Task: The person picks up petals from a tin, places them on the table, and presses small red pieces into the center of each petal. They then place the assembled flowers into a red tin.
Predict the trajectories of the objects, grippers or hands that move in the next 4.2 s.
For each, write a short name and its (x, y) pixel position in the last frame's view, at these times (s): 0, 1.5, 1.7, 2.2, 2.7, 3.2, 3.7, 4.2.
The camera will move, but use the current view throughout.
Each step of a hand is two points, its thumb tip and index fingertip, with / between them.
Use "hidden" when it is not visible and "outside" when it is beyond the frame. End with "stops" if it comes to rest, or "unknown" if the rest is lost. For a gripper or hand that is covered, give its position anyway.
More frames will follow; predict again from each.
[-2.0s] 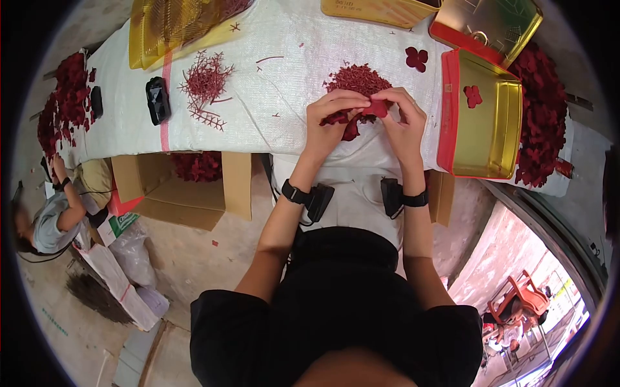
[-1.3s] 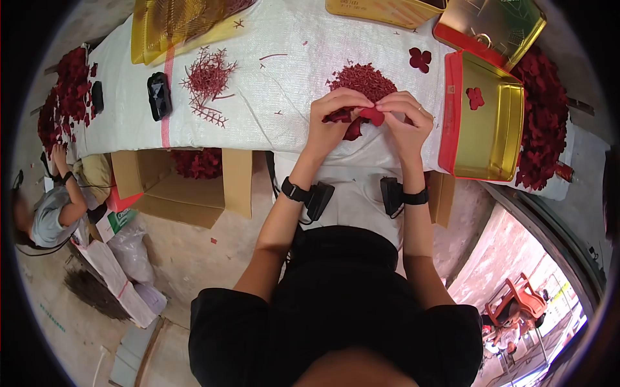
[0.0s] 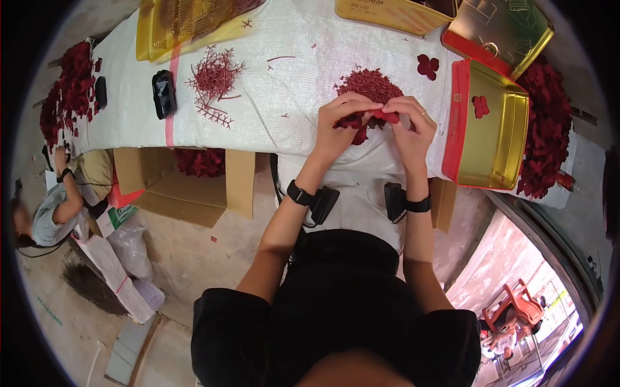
bunch of dark red fabric petals: (355, 125) (354, 124) (354, 124) (350, 120) (347, 120) (344, 126) (345, 126) (339, 120)
dark red four-lobed petal: (385, 116) (384, 115) (382, 116) (429, 82) (444, 71) stops
dark red four-lobed petal: hidden hidden hidden hidden hidden (371, 115) (374, 111) (357, 90)
left hand: (372, 115)/(379, 105) (368, 114)/(376, 105) (368, 114)/(376, 105) (370, 108)/(370, 98) (368, 117)/(365, 103) (357, 115)/(357, 99) (362, 110)/(359, 100) (349, 97)/(344, 88)
right hand: (386, 114)/(388, 109) (387, 109)/(392, 105) (386, 109)/(393, 106) (422, 89)/(432, 76) (346, 127)/(350, 110) (376, 100)/(379, 94) (383, 97)/(385, 91) (386, 100)/(392, 92)

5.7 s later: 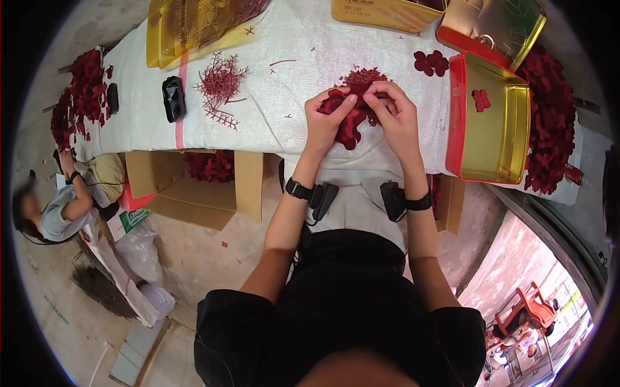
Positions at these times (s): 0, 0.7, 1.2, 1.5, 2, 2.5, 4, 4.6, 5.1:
right hand: (368, 97)/(368, 93) (367, 94)/(366, 92) (366, 95)/(365, 92) (365, 94)/(363, 92) (366, 93)/(365, 91) (364, 97)/(362, 90) (362, 95)/(361, 88) (356, 93)/(356, 88) (361, 92)/(359, 86)

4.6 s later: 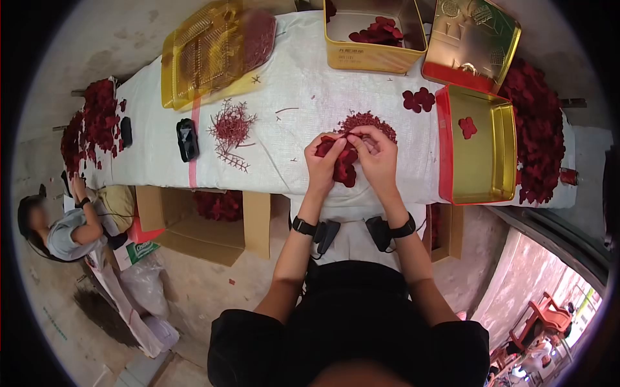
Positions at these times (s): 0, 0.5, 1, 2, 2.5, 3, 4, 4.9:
right hand: (352, 137)/(352, 132) (357, 136)/(354, 130) (358, 139)/(372, 139) (361, 138)/(364, 134) (358, 137)/(360, 134) (357, 138)/(365, 117) (365, 138)/(377, 139) (360, 140)/(374, 148)

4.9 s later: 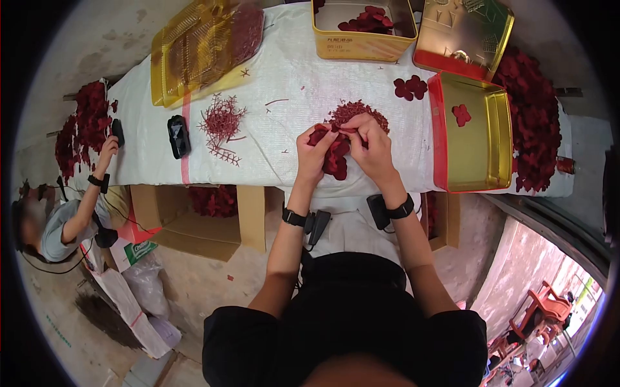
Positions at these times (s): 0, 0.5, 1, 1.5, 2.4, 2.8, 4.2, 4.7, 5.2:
dark red four-lobed petal: (340, 130) (339, 128) (343, 132) (417, 84) stops
dark red four-lobed petal: hidden hidden hidden hidden (349, 137) (350, 135) (334, 117) (335, 118) (341, 120)
left hand: (334, 132)/(334, 128) (331, 131)/(333, 128) (338, 133)/(341, 131) (333, 127)/(336, 124) (344, 142)/(343, 127) (349, 140)/(345, 129) (329, 124)/(327, 116) (332, 125)/(330, 118) (338, 129)/(334, 117)
right hand: (351, 129)/(365, 136) (348, 132)/(362, 131) (353, 134)/(369, 132) (414, 96)/(429, 86) (353, 126)/(356, 123) (355, 128)/(358, 121) (367, 125)/(367, 118) (371, 123)/(370, 115) (351, 130)/(351, 120)

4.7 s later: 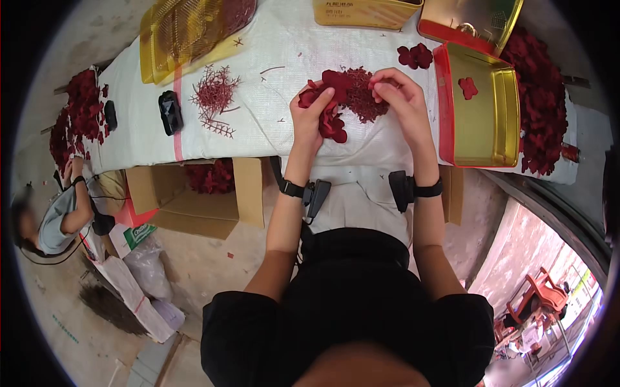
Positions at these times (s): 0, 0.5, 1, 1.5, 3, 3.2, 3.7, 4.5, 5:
bunch of dark red fabric petals: (326, 114) (329, 117) (330, 119) (331, 118) (343, 109) (343, 109) (342, 123) (340, 117) outside
dark red four-lobed petal: (335, 84) (342, 85) (344, 87) (345, 93) (367, 88) (366, 87) (370, 97) (373, 90) (397, 102)
left hand: (331, 90)/(330, 84) (338, 95)/(333, 83) (339, 97)/(336, 88) (340, 98)/(338, 87) (368, 91)/(366, 84) (369, 89)/(368, 81) (366, 98)/(364, 94) (365, 78)/(363, 80) outside
right hand: (375, 88)/(373, 79) (353, 95)/(352, 85) (352, 95)/(352, 88) (350, 94)/(351, 88) (381, 91)/(381, 86) (378, 88)/(379, 82) (381, 99)/(380, 92) (389, 90)/(389, 80) (407, 104)/(408, 98)

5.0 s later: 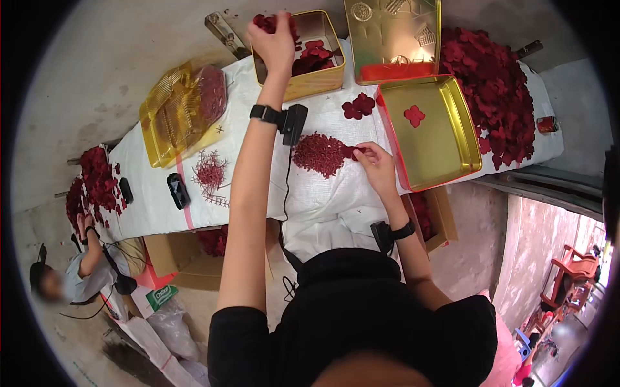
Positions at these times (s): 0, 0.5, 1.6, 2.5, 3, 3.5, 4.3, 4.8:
bunch of dark red fabric petals: (274, 29) (302, 59) stops
dark red four-lobed petal: (353, 152) (354, 147) (358, 109) stops
dark red four-lobed petal: hidden hidden hidden (290, 55) (296, 58) (309, 110) (316, 156) (320, 158)
left hand: (284, 13)/(260, 18) (291, 39)/(285, 33) (281, 67)/(281, 61) (285, 60)/(280, 55) (285, 55)/(281, 56) (306, 119)/(289, 106) (313, 164)/(291, 141) (317, 166)/(285, 140)
right hand: (356, 153)/(357, 147) (356, 149)/(358, 141) (326, 157)/(327, 153) (337, 156)/(335, 151) (334, 159)/(334, 154) (350, 146)/(351, 137) (327, 163)/(333, 154) (329, 164)/(338, 156)

